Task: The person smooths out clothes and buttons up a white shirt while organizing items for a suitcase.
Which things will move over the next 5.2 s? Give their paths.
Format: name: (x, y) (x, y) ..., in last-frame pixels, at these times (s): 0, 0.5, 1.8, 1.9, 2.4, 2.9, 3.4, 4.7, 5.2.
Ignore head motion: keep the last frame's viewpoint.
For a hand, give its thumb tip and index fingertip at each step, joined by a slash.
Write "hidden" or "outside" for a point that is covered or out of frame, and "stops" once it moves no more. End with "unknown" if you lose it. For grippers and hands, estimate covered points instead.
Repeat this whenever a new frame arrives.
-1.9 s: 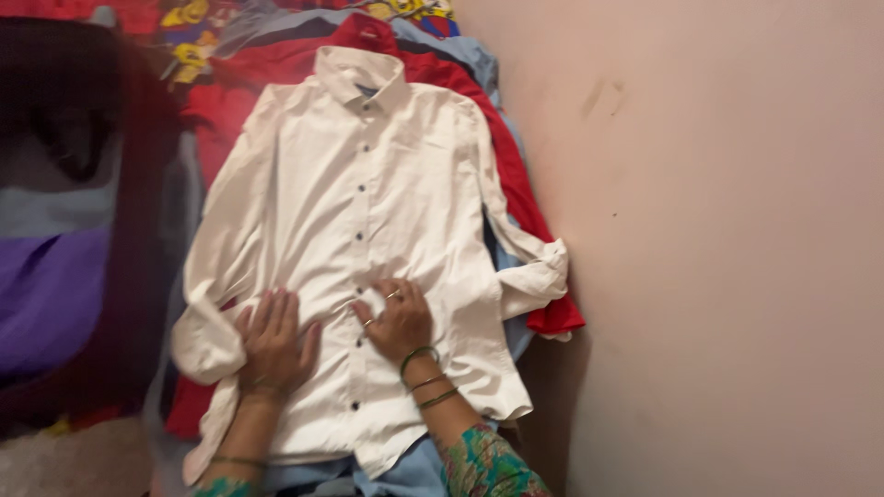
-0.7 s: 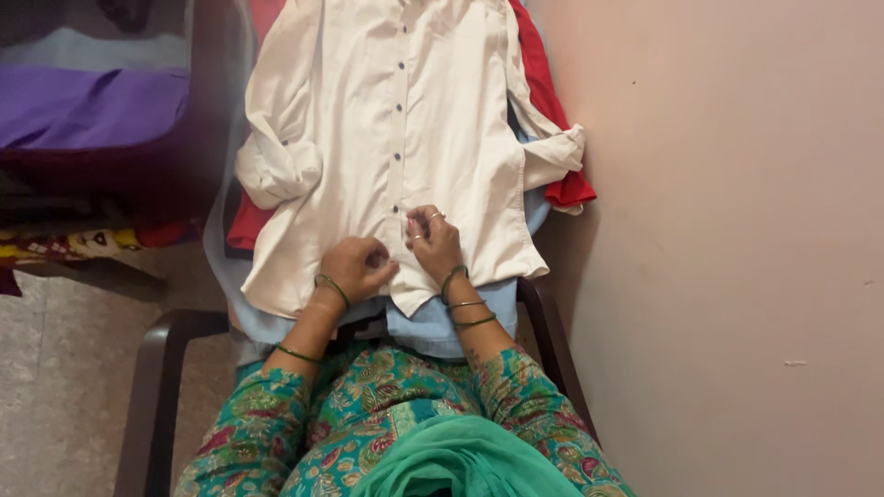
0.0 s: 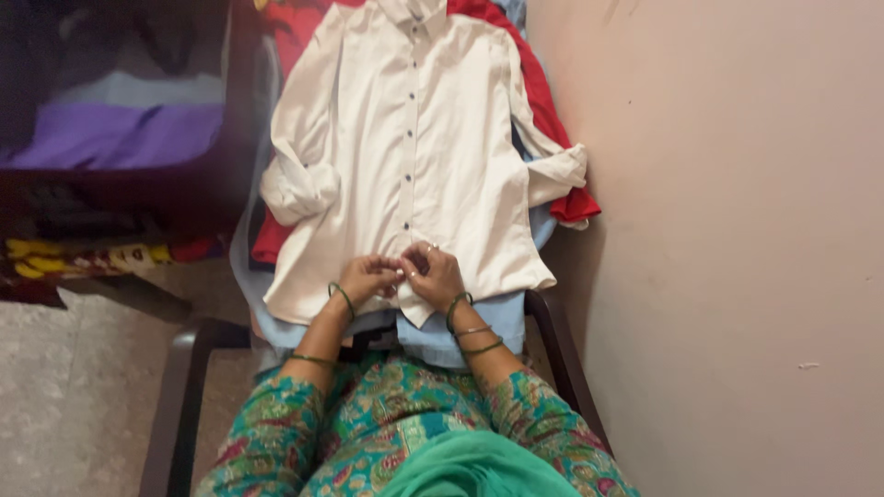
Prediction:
left hand: (399, 275)/(399, 266) (396, 280)/(402, 273) (402, 270)/(397, 266) (404, 270)/(398, 267) (400, 267)/(403, 262) (398, 264)/(398, 257) (382, 261)/(378, 253) (401, 291)/(390, 298) (402, 239)/(408, 221)
right hand: (402, 259)/(405, 259) (395, 264)/(410, 264) (406, 264)/(416, 265) (407, 264)/(414, 264) (414, 259)/(415, 263) (410, 272)/(416, 269) (444, 250)/(442, 250) (459, 263)/(452, 240) (406, 236)/(416, 233)

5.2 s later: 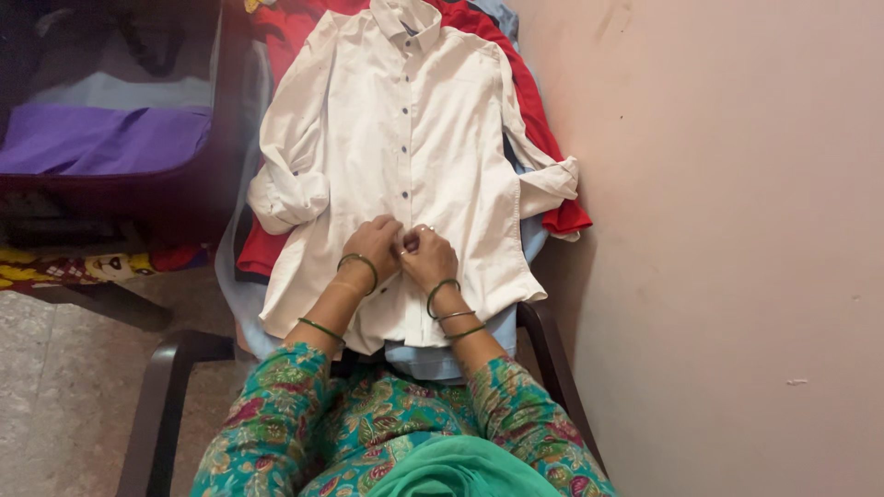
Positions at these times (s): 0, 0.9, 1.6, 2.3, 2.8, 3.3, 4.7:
left hand: (393, 247)/(399, 229) (390, 258)/(402, 233) (403, 241)/(407, 235) (405, 241)/(406, 236) (386, 230)/(383, 226) (417, 226)/(414, 195) (413, 195)/(412, 193)
right hand: (398, 244)/(407, 242) (404, 246)/(408, 237) (410, 241)/(418, 238) (418, 238)/(420, 238) (440, 231)/(441, 232) (420, 200)/(426, 192) (427, 196)/(431, 202)

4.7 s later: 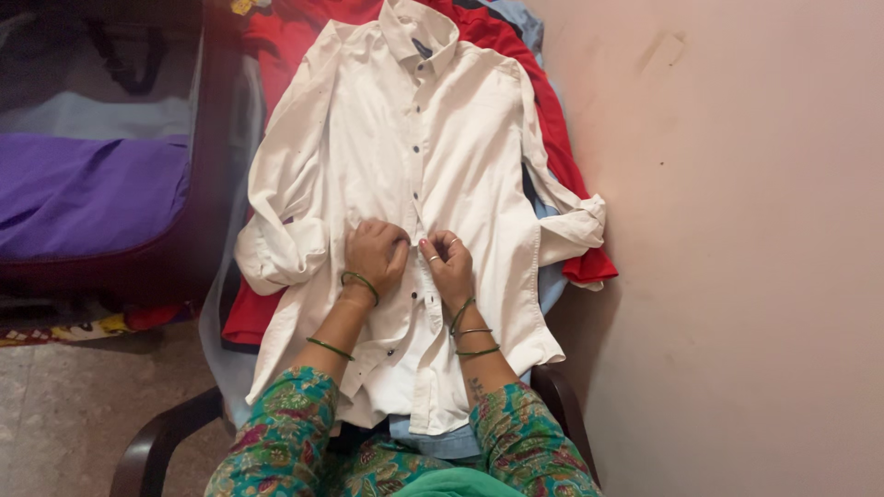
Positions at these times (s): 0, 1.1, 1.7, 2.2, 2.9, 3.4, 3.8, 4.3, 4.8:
left hand: (406, 242)/(405, 240) (415, 209)/(410, 183) (412, 205)/(412, 197) stops
right hand: (421, 241)/(425, 246) (420, 198)/(423, 201) (420, 199)/(423, 202) (423, 198)/(423, 203) (421, 200)/(418, 204) (420, 202)/(418, 207) (418, 206)/(418, 209) stops

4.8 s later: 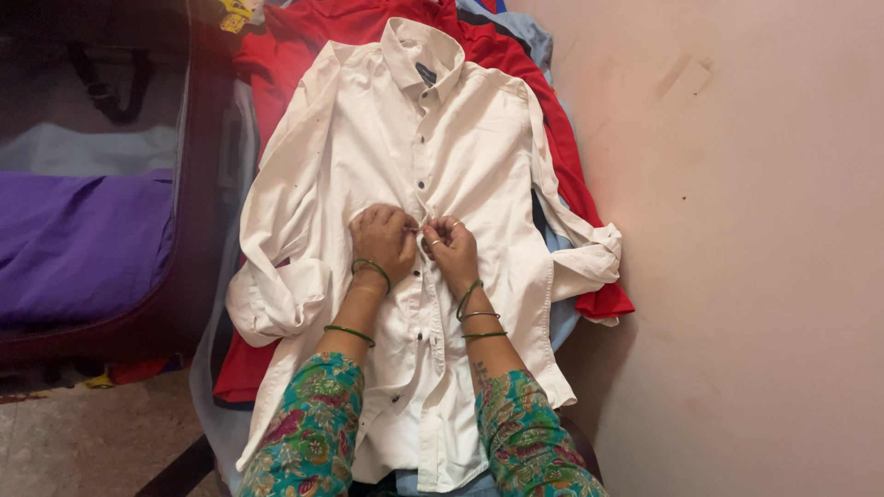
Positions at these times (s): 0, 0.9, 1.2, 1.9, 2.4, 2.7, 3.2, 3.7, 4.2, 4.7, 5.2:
left hand: (412, 233)/(412, 225) (409, 215)/(403, 204) (415, 198)/(412, 184) (407, 193)/(407, 189) (409, 192)/(404, 188) (405, 194)/(404, 190) (405, 194)/(403, 189) (401, 199)/(402, 192) (398, 192)/(397, 185) (399, 185)/(395, 182) (411, 151)/(411, 135)
right hand: (426, 227)/(427, 229) (414, 188)/(419, 186) (422, 187)/(423, 187) (421, 187)/(420, 189) (418, 190)/(417, 190) (420, 187)/(416, 187) (416, 187)/(417, 193) (415, 194)/(416, 194) (427, 193)/(432, 194) (401, 149)/(410, 142) (423, 156)/(423, 153)

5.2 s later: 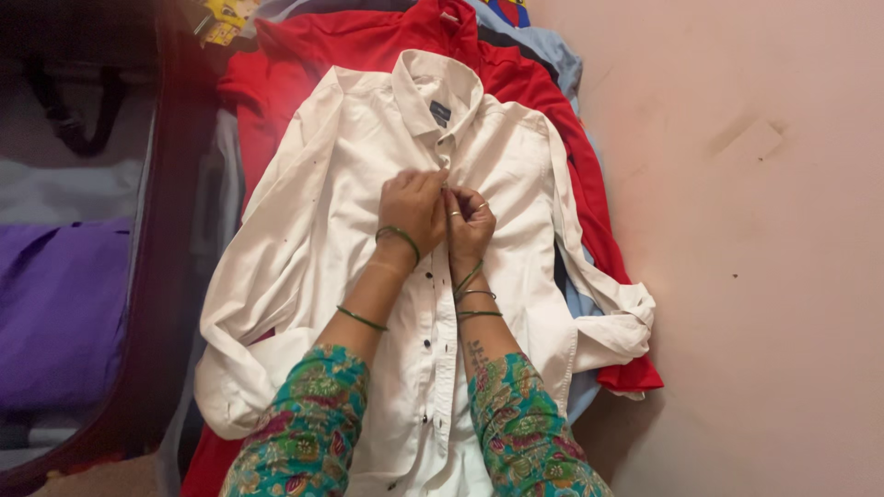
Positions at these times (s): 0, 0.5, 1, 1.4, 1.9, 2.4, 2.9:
left hand: (440, 195)/(442, 178) (437, 197)/(437, 190) (429, 195)/(429, 190) (425, 202)/(423, 192) (428, 188)/(424, 189) (448, 174)/(459, 153) (442, 166)/(441, 158)
right hand: (448, 193)/(449, 189) (446, 193)/(446, 193) (447, 191)/(448, 194) (444, 185)/(466, 174) (441, 158)/(450, 154) (456, 167)/(459, 161) (449, 166)/(453, 168)

